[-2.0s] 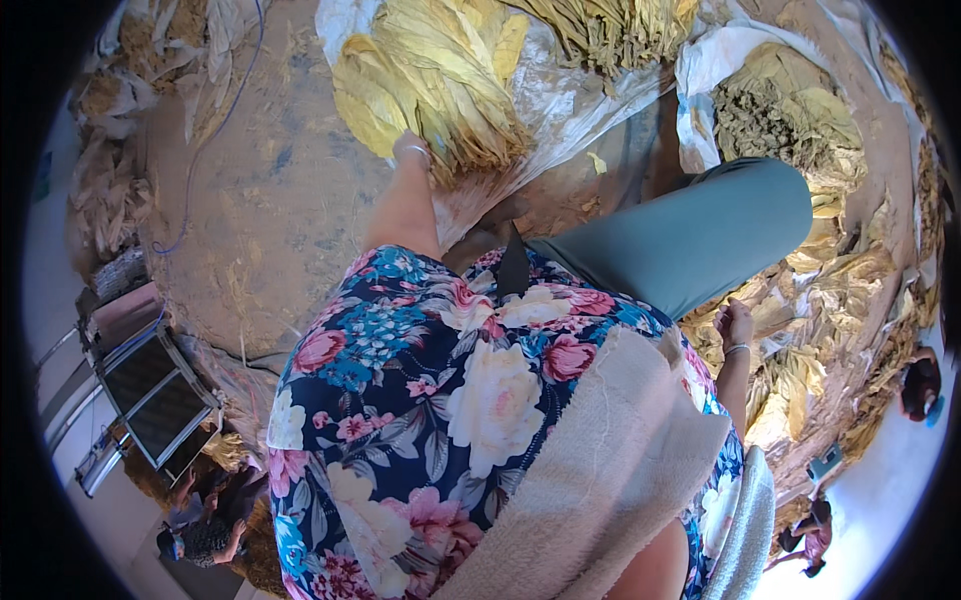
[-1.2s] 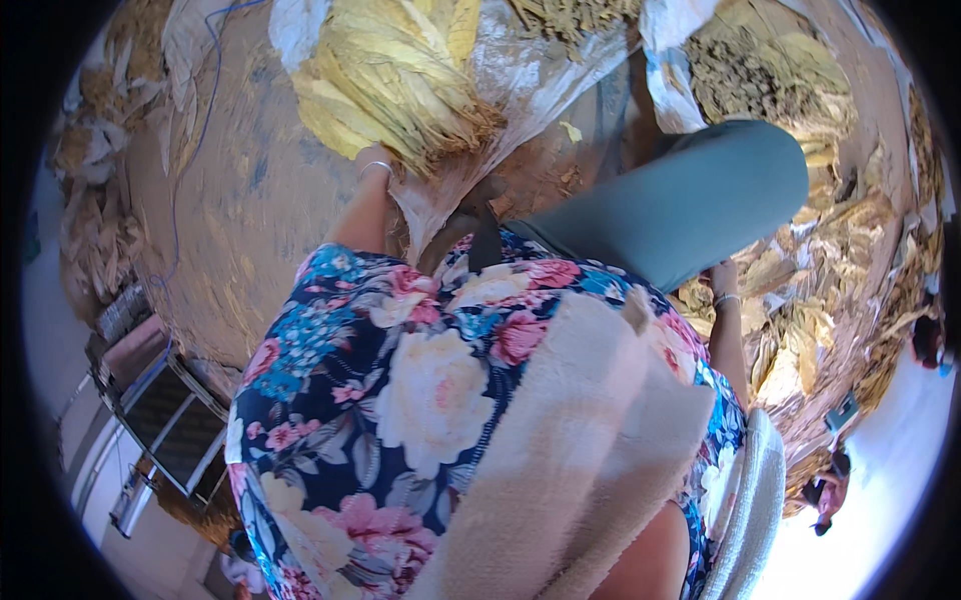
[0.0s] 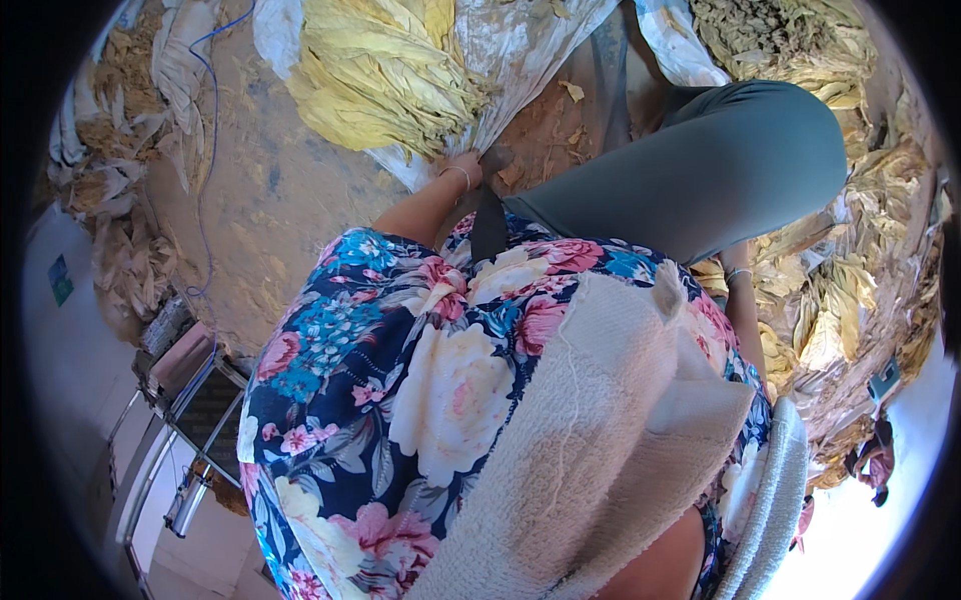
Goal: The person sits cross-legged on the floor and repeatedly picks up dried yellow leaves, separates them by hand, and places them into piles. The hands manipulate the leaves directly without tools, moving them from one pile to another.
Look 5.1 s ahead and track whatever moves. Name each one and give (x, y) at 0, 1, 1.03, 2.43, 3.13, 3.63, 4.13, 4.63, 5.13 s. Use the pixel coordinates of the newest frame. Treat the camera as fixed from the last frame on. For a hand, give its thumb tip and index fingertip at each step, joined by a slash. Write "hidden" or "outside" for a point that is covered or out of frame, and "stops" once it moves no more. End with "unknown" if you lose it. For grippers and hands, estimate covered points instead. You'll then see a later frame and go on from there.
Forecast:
left hand: (477, 164)/(477, 161) (466, 160)/(462, 155) (463, 162)/(459, 159) (777, 107)/(773, 111) (767, 106)/(765, 111) (870, 137)/(871, 134) (845, 119)/(840, 112) (843, 110)/(841, 107) (845, 111)/(844, 110)
right hand: (718, 227)/(714, 229) (730, 227)/(730, 218) (731, 226)/(731, 215) (816, 122)/(806, 127) (827, 112)/(813, 123) (853, 108)/(840, 106) (827, 144)/(821, 142) (818, 132)/(803, 143) (812, 145)/(808, 142)

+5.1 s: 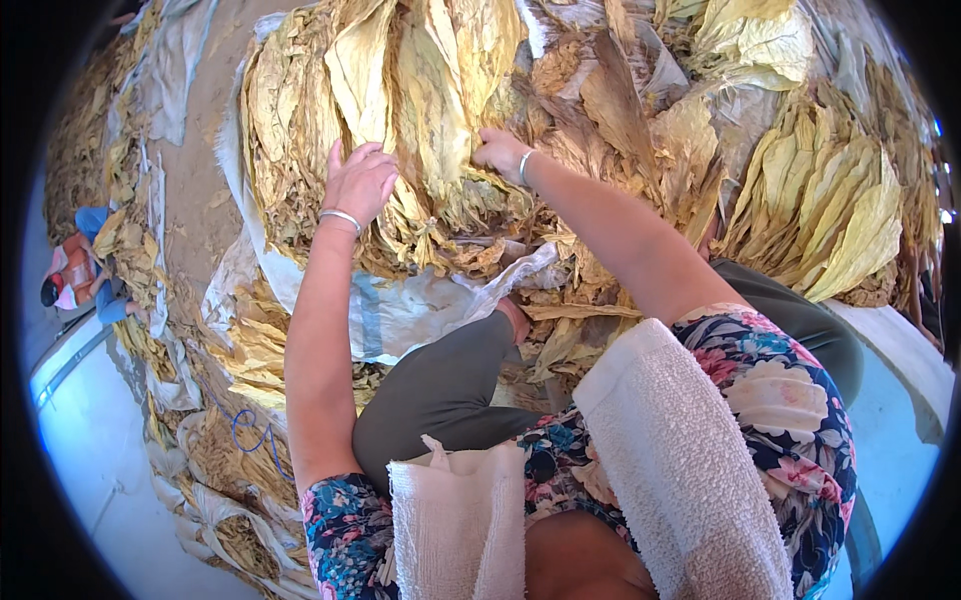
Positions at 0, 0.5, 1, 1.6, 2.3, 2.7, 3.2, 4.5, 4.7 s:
bunch of dried yellow leaves: (480, 72) (479, 71) (492, 93) (642, 86) (639, 179) (643, 213) (655, 183) (684, 203) (684, 203)
broad golden dried leaf: hidden hidden hidden hidden hidden (561, 170) (552, 210) (612, 227) (605, 223)
left hand: (393, 172)/(396, 162) (389, 174)/(390, 169) (393, 173)/(394, 168) (407, 184)/(406, 170) (534, 229)/(525, 220) (553, 241)/(553, 231) (534, 276)/(532, 275) (587, 286)/(597, 291) (571, 280)/(574, 279)
right hand: (472, 153)/(475, 144) (489, 121)/(497, 123) (497, 147)/(512, 137) (712, 133)/(700, 126) (624, 248)/(619, 256) (604, 273)/(598, 270) (635, 249)/(642, 236) (612, 266)/(609, 272) (615, 271)/(602, 269)

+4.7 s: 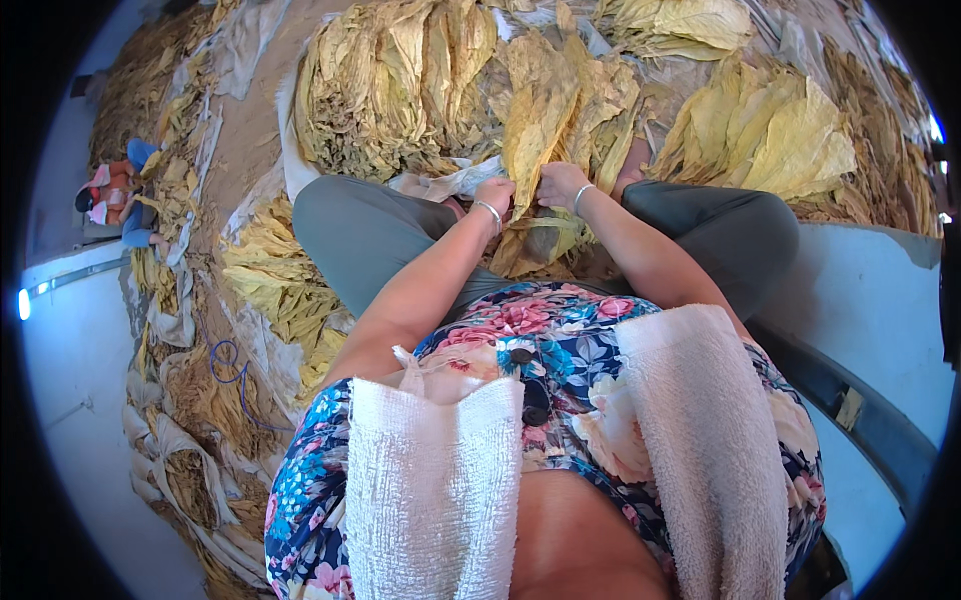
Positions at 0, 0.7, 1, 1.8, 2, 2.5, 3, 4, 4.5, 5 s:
broad golden dried leaf: (536, 132) (536, 141) (537, 147) (478, 139) (472, 123) (462, 87) (507, 133) (480, 129) (478, 126) (463, 118)
narrow yellow dried leaf: hidden hidden hidden (540, 152) (541, 153) (553, 90) (530, 130) hidden hidden hidden
curved yellow dried leaf: hidden hidden hidden hidden hidden hidden (569, 103) (570, 110) (572, 118) (591, 109)
left hand: (515, 183)/(517, 184) (527, 191)/(519, 192) (524, 193)/(518, 190) (492, 179)/(496, 180) (488, 172)/(491, 173) (486, 164)/(485, 161) (507, 183)/(511, 182) (476, 167)/(492, 175) (480, 170)/(482, 176) (475, 167)/(475, 171)
right hand: (542, 162)/(538, 171) (541, 175)/(536, 180) (543, 169)/(541, 173) (549, 170)/(547, 171) (549, 173)/(550, 175) (563, 136)/(556, 121) (540, 154)/(540, 147) (552, 157)/(560, 157) (576, 166)/(584, 166) (610, 144)/(616, 148)

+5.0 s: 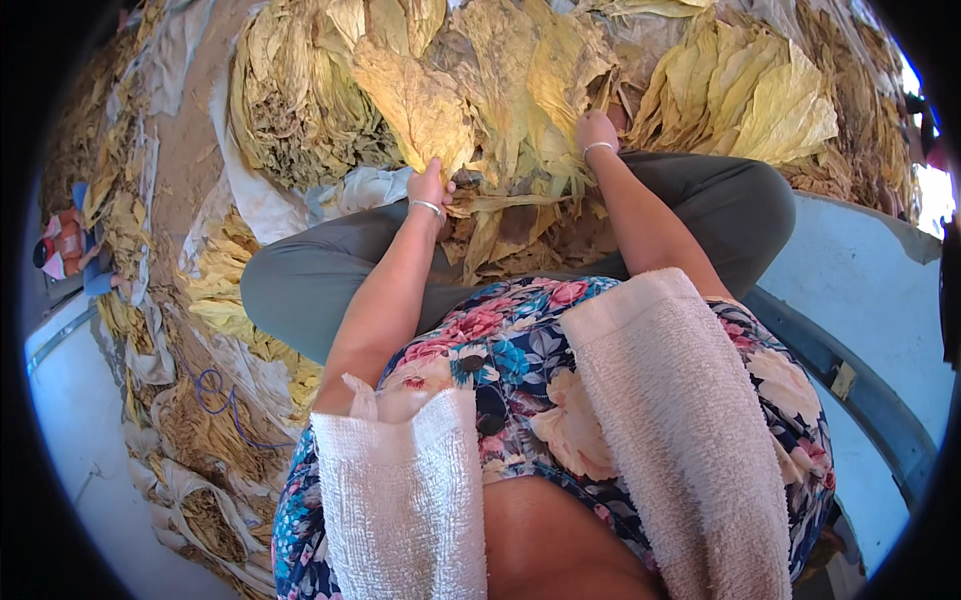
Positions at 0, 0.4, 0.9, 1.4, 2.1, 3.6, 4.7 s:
broad golden dried leaf: (417, 105) (420, 107) (404, 104) (406, 93) (399, 92) (426, 94) (433, 107)
curved yellow dried leaf: (559, 78) (516, 73) (459, 79) hidden hidden hidden hidden
long yellow dried leaf: hidden hidden hidden (501, 46) (579, 37) (553, 35) (553, 46)
left hand: (437, 158)/(437, 162) (444, 154)/(446, 159) (449, 161)/(455, 164) (428, 141)/(431, 143) (429, 143)/(434, 144) (441, 150)/(451, 156) (441, 163)/(445, 168)
right hand: (582, 115)/(588, 118) (538, 105)/(540, 106) (491, 139)/(487, 143) (541, 86)/(541, 86) (511, 120)/(519, 108) (569, 92)/(561, 92) (512, 141)/(506, 148)

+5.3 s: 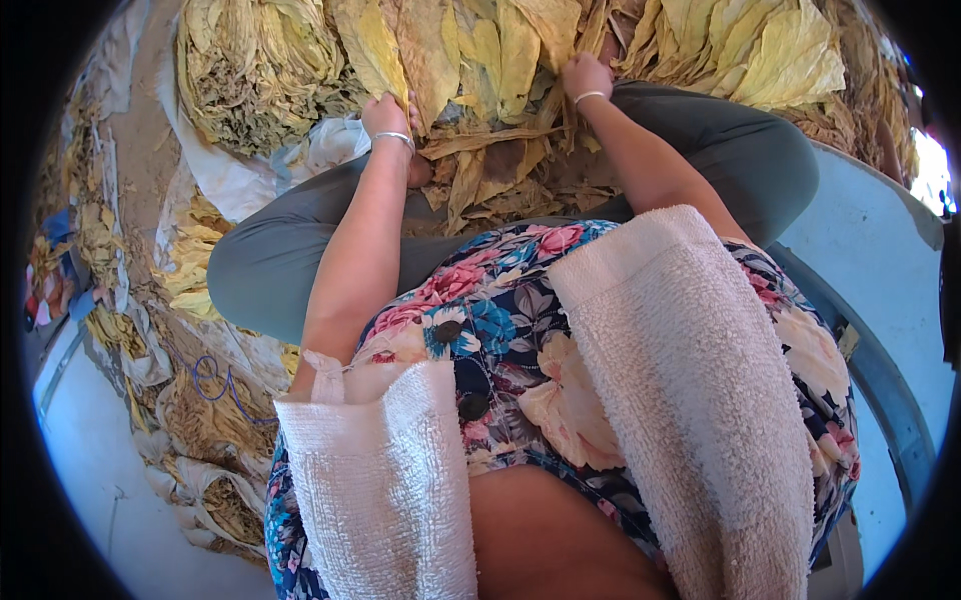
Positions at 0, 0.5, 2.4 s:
broad golden dried leaf: (372, 48) (381, 43) (399, 1)
long yellow dried leaf: (550, 24) (507, 37) hidden
left hand: (389, 93)/(398, 93) (401, 86)/(404, 91) (407, 69)/(404, 75)
right hand: (565, 62)/(569, 65) (519, 102)/(519, 101) (486, 63)/(481, 76)

